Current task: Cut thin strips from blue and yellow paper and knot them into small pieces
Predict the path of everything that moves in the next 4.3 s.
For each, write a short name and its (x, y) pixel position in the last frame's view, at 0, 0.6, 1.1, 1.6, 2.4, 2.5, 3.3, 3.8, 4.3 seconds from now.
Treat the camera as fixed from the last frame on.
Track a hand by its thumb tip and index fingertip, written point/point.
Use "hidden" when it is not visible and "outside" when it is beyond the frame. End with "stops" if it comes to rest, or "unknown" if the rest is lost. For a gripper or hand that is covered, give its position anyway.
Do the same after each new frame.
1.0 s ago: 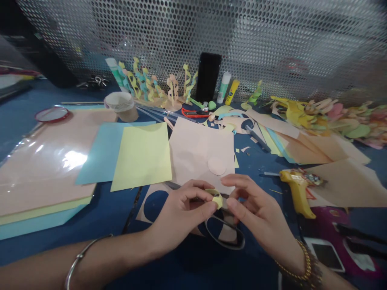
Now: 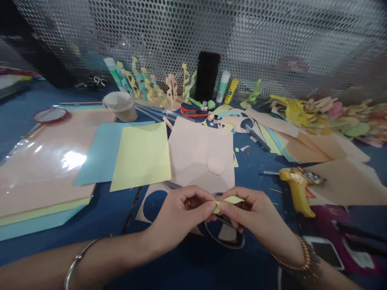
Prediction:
yellow folded paper strip: (218, 207) (219, 205) (221, 210) (218, 206) (217, 200) (217, 202) (213, 199) stops
left hand: (217, 204)/(216, 206) (217, 201)/(214, 206) (218, 211)/(213, 214) (218, 210)/(219, 202) (218, 210)/(220, 197) (218, 209)/(220, 197) (213, 202)/(213, 190) stops
right hand: (217, 210)/(219, 209) (221, 201)/(224, 206) (218, 200)/(217, 192) (221, 198)/(222, 185) (220, 199)/(223, 193) (219, 201)/(223, 194) (215, 204)/(212, 205) (214, 203)/(216, 207) (215, 202)/(219, 209)

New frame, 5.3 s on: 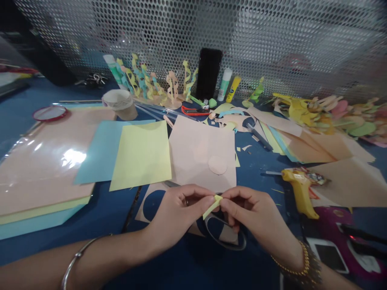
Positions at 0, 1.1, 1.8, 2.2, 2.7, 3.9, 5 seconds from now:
left hand: (215, 198)/(217, 203) (216, 200)/(217, 203) (215, 203)/(211, 202) (218, 205)/(220, 207) (219, 206)/(221, 211) (218, 205)/(218, 207) (216, 206)/(220, 199)
right hand: (219, 201)/(219, 205) (221, 195)/(222, 209) (219, 201)/(222, 210) (219, 201)/(226, 209) (218, 204)/(218, 204) (220, 202)/(217, 202) (220, 197)/(220, 205)

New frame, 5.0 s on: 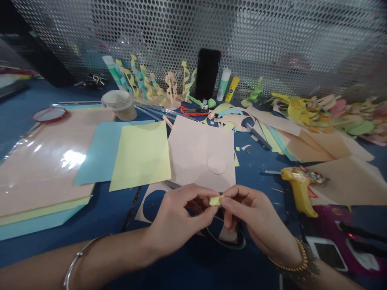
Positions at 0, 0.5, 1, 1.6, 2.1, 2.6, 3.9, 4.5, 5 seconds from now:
left hand: (215, 206)/(219, 198) (217, 206)/(219, 198) (213, 198)/(213, 194) (217, 204)/(217, 199) (216, 202)/(216, 198) (215, 206)/(218, 197) (215, 209)/(220, 198) stops
right hand: (219, 196)/(219, 204) (216, 201)/(220, 203) (221, 194)/(216, 201) (215, 202)/(217, 206) (217, 199)/(215, 201) (218, 204)/(217, 203) (221, 208)/(224, 201) (216, 211)/(221, 201) (217, 209)/(222, 201)

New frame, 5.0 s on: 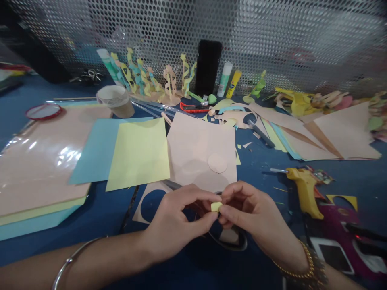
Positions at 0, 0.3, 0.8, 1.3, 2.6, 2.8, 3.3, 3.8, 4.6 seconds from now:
yellow folded paper strip: (216, 207) (216, 206) (216, 203) (224, 172) (216, 169) stops
left hand: (214, 214)/(222, 202) (215, 213)/(222, 201) (214, 210)/(218, 200) (224, 177)/(227, 167) (218, 176)/(220, 167) (218, 174)/(220, 166) stops
right hand: (218, 211)/(223, 202) (219, 211)/(223, 200) (219, 207)/(221, 198) (228, 173)/(231, 168) (220, 170)/(224, 162) (220, 170)/(224, 162) (220, 170)/(223, 162) (220, 168)/(224, 161) (218, 168)/(223, 160)

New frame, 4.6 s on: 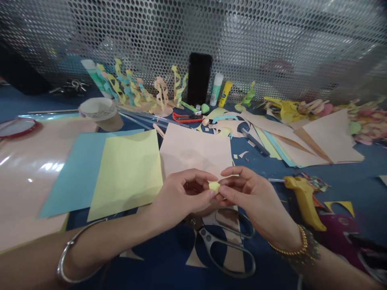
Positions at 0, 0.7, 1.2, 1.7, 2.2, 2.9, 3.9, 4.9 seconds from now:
yellow folded paper strip: (214, 187) (215, 188) (215, 187) (215, 187) (216, 188) (223, 196) (222, 200) (222, 205)
left hand: (215, 192)/(216, 183) (216, 194)/(218, 183) (215, 194)/(218, 184) (214, 188)/(218, 182) (214, 189)/(217, 186) (222, 203)/(222, 186) (224, 208)/(226, 192) (225, 213)/(229, 195)
right hand: (218, 186)/(222, 176) (219, 190)/(221, 176) (219, 189)/(223, 175) (219, 188)/(223, 174) (220, 188)/(222, 177) (229, 201)/(227, 201) (230, 205)/(225, 202) (230, 206)/(226, 211)

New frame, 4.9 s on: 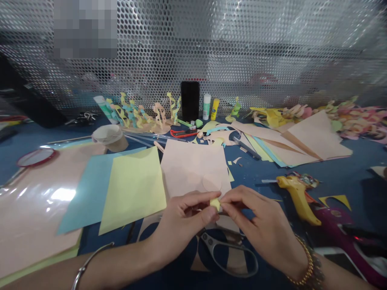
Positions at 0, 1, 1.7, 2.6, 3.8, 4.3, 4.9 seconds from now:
left hand: (219, 211)/(221, 195) (217, 206)/(216, 195) (218, 211)/(217, 196) (215, 202)/(215, 197) (215, 204)/(216, 198) (216, 203)/(216, 197) (218, 212)/(218, 195)

